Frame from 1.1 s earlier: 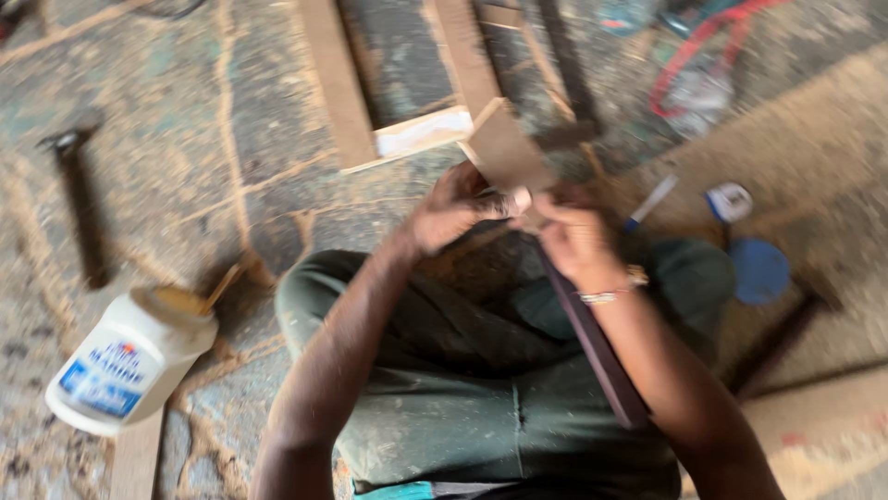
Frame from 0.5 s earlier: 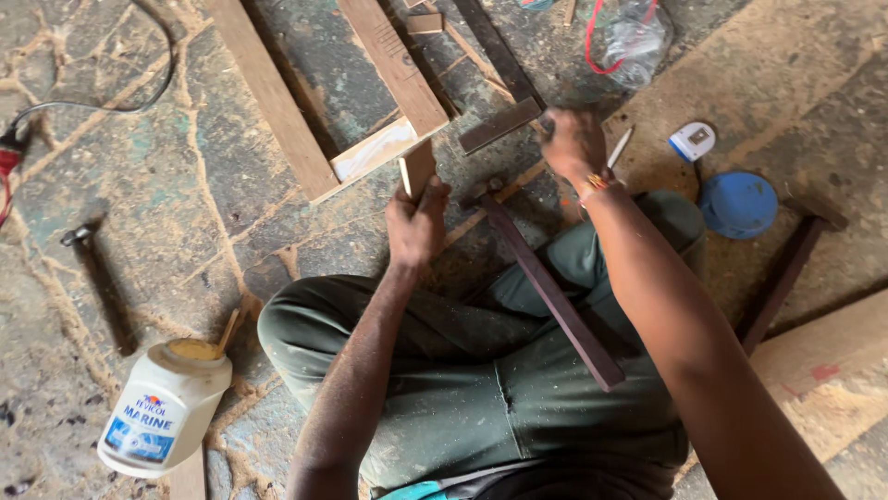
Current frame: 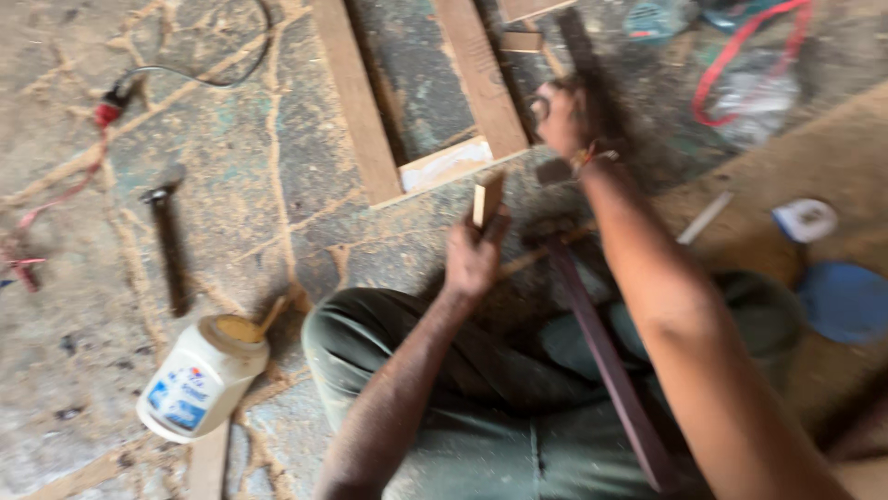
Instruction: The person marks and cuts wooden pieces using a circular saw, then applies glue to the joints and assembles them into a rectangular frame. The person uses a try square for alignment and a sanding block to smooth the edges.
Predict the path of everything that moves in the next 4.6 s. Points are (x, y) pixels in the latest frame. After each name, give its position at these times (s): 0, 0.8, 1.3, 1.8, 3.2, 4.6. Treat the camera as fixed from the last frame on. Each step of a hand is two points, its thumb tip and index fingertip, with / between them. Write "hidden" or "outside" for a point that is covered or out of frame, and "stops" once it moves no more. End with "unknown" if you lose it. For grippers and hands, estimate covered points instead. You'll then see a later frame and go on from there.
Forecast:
rectangular plywood piece: (487, 204) (524, 228) (555, 264) (562, 266) (570, 301) (526, 253)
small light wooden block: (522, 42) (579, 115) (594, 255) (646, 253) (654, 304) (645, 320)
left hand: (507, 210)/(497, 192) (542, 235)/(549, 216) (569, 291)/(571, 290) (566, 290)/(575, 276) (544, 310)/(586, 271) (515, 220)/(550, 209)
right hand: (540, 102)/(540, 93) (590, 126)/(588, 113) (608, 261)/(622, 255) (636, 255)/(650, 251) (660, 303)/(663, 287) (648, 332)/(665, 325)

